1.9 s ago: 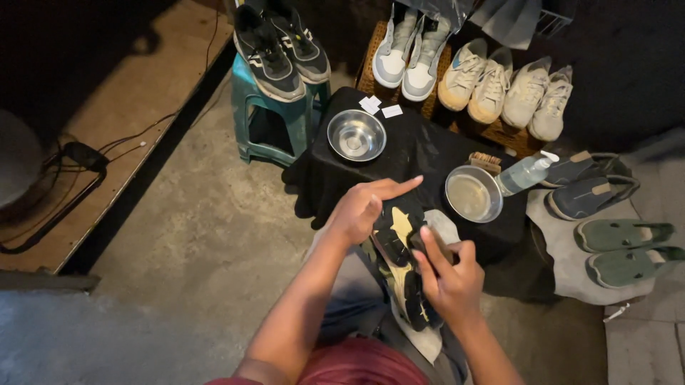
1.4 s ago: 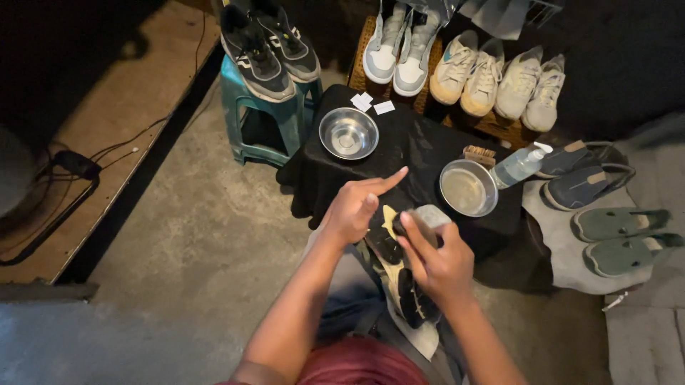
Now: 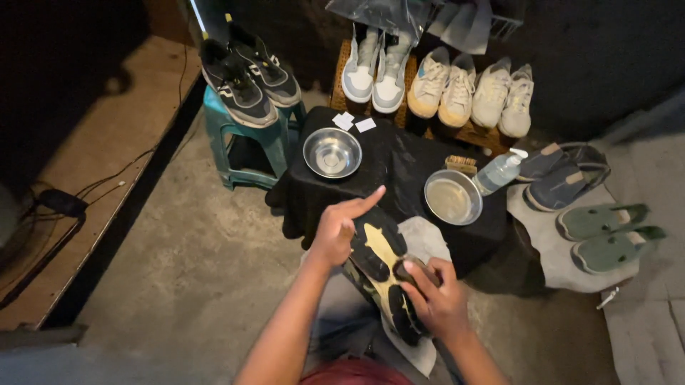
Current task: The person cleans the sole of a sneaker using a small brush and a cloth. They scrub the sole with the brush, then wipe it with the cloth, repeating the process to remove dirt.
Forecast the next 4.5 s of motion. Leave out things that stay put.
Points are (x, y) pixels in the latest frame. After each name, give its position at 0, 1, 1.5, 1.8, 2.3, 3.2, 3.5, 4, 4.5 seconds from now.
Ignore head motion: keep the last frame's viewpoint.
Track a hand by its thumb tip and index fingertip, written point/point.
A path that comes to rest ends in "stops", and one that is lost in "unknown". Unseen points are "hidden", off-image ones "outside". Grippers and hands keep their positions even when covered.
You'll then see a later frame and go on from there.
camouflage sneaker with black and cream sole: (385, 274) (396, 287) (393, 275) (391, 283) (396, 281) (395, 269) (388, 264) (398, 254) (396, 252)
wooden brush with black bristles: (417, 271) (405, 232) (421, 254) (409, 225) (418, 240) (452, 258) (452, 262) (443, 246) (446, 242)
left hand: (342, 227)/(377, 191) (368, 255)/(405, 186) (361, 237)/(388, 178) (366, 239)/(390, 178) (376, 233)/(405, 179) (362, 217)/(374, 173) (346, 215)/(360, 172) (366, 200)/(383, 161) (334, 202)/(374, 154)
right hand: (405, 283)/(408, 265) (386, 241)/(387, 224) (403, 261)/(404, 247) (389, 232)/(394, 212) (404, 247)/(413, 228) (438, 271)/(468, 232) (434, 275)/(476, 235) (427, 253)/(460, 219) (470, 260)/(471, 210)

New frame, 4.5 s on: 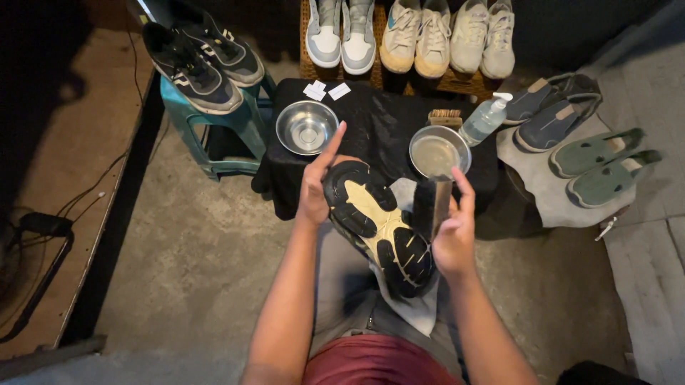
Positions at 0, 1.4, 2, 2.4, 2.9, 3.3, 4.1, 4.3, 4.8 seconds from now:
camouflage sneaker with black and cream sole: (380, 228) (369, 228) (376, 232) (371, 229) (373, 219) (372, 220) (373, 224) (372, 228) (395, 244)
wooden brush with black bristles: (432, 207) (400, 240) (421, 203) (388, 162) (360, 137) stops
light grey cloth: (417, 307) (417, 307) (417, 307) (417, 307) (417, 307) (417, 307) (417, 307) (417, 307) (445, 231)
left hand: (305, 189)/(344, 127) (336, 170)/(338, 136) (336, 169)/(330, 142) (318, 177)/(316, 150) (321, 167)/(318, 139) (324, 157)/(319, 132) (300, 161)/(310, 134) (294, 168)/(305, 137) (341, 188)/(337, 148)
right hand: (458, 224)/(455, 170) (389, 254)/(378, 238) (423, 206)/(420, 183) (385, 145)/(389, 154) (368, 133)/(381, 109) (365, 124)/(375, 96) (392, 209)/(412, 173) (402, 208)/(429, 174) (447, 225)/(488, 174)

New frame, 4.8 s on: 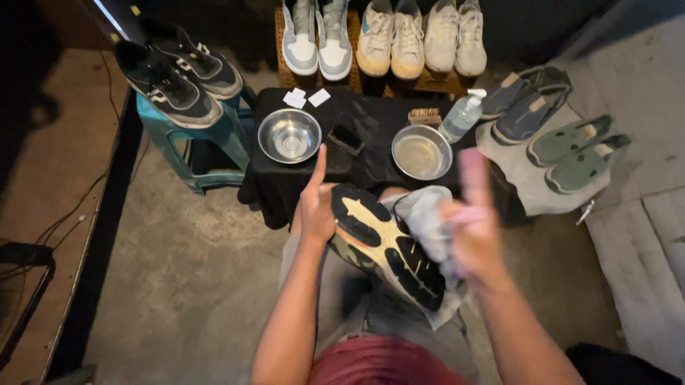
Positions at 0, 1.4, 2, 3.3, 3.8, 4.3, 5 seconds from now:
camouflage sneaker with black and cream sole: (383, 244) (369, 244) (373, 252) (389, 254) (395, 256) (381, 245) (383, 243)
light grey cloth: (430, 227) (416, 232) (421, 237) (406, 234) (416, 234) (420, 238) (422, 237)
left hand: (326, 192)/(319, 153) (323, 204)/(322, 160) (349, 197)/(329, 159) (355, 176)/(327, 163) (363, 178)/(334, 164) (369, 174)/(338, 163) (372, 173)/(337, 159)
right hand: (431, 221)/(466, 168) (386, 264)/(370, 248) (397, 247)/(365, 221) (409, 242)/(388, 232) (420, 232)/(413, 205) (406, 283)/(378, 271) (417, 281)/(398, 281)

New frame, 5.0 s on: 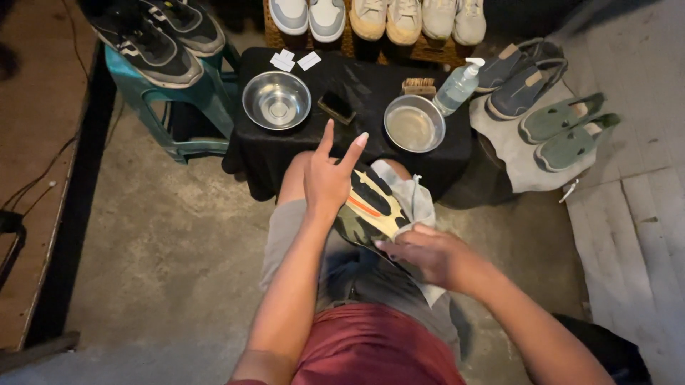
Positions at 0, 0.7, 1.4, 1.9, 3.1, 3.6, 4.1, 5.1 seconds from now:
camouflage sneaker with black and cream sole: (375, 212) (382, 224) (387, 226) (380, 222) (384, 217) (383, 218) (395, 221) (388, 232)
light grey cloth: (414, 205) (414, 204) (401, 193) (408, 187) (405, 162) (422, 188) (402, 160) (426, 181)
left hand: (366, 138)/(329, 123) (356, 148)/(329, 119) (334, 192)/(327, 134) (336, 190)/(326, 127) (345, 196)/(347, 110) (348, 193)/(339, 117) (373, 214)/(362, 122) (348, 222)/(342, 121)
right hand: (407, 249)/(388, 249) (400, 227)/(381, 228) (407, 202)/(410, 188) (392, 209)/(363, 198) (404, 185)/(395, 180) (398, 206)/(378, 199) (396, 171)/(386, 166) (384, 198)/(353, 191)

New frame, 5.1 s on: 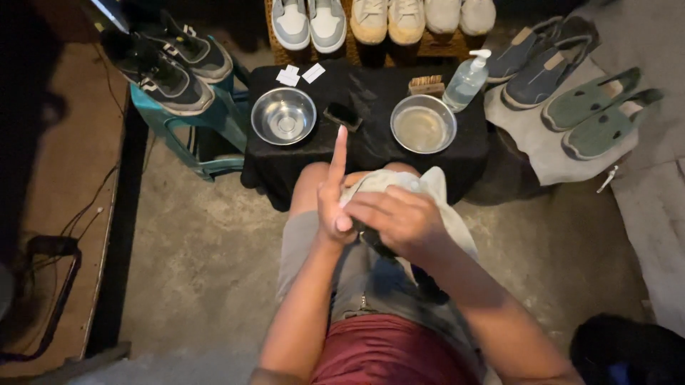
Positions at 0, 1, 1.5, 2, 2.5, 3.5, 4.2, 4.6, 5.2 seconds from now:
camouflage sneaker with black and cream sole: (385, 246) (372, 217) (364, 208) (363, 199) (372, 224) (375, 230) (380, 232) stops
light grey cloth: (420, 192) (412, 206) (422, 209) (431, 217) (420, 208) (452, 223) (458, 210) (440, 198) (431, 207)
left hand: (342, 239)/(335, 136) (317, 238)/(333, 133) (322, 230)/(328, 130) (330, 226)/(335, 132) (320, 228)/(324, 141) (337, 242)/(327, 150) (334, 248)/(331, 147) (316, 234)/(326, 143) (325, 229)/(329, 148)
right hand: (377, 212)/(346, 207) (378, 229)/(374, 238) (368, 233)/(364, 238) (362, 222)/(344, 215) (398, 236)/(385, 237) (360, 179)/(342, 185) (373, 199)/(349, 192) (418, 229)/(412, 223) (413, 230)/(399, 232)

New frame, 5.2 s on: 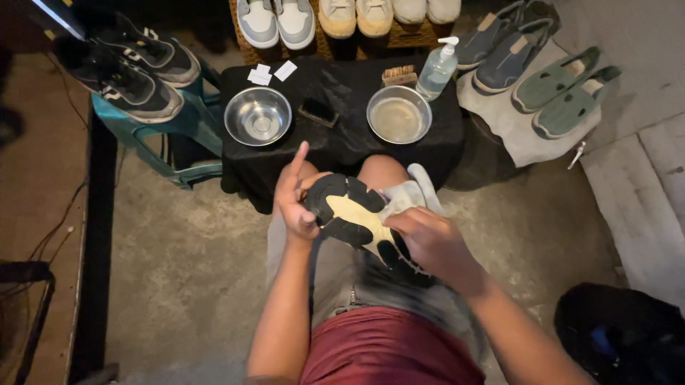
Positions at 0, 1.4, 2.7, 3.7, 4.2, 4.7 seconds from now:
camouflage sneaker with black and cream sole: (366, 226) (375, 230) (368, 222) (328, 190) (305, 178) (313, 184)
light grey cloth: (412, 197) (428, 205) (422, 218) (423, 192) (392, 180) (388, 177)
left hand: (308, 229)/(305, 146) (343, 228)/(320, 144) (320, 217)/(311, 144) (250, 176)/(232, 145) (285, 199)/(229, 162) (304, 228)/(278, 157)
right hand: (396, 221)/(383, 225) (408, 224)/(404, 225) (413, 238)/(430, 191) (439, 180)/(466, 152) (369, 174)/(416, 138) (359, 176)/(409, 139)

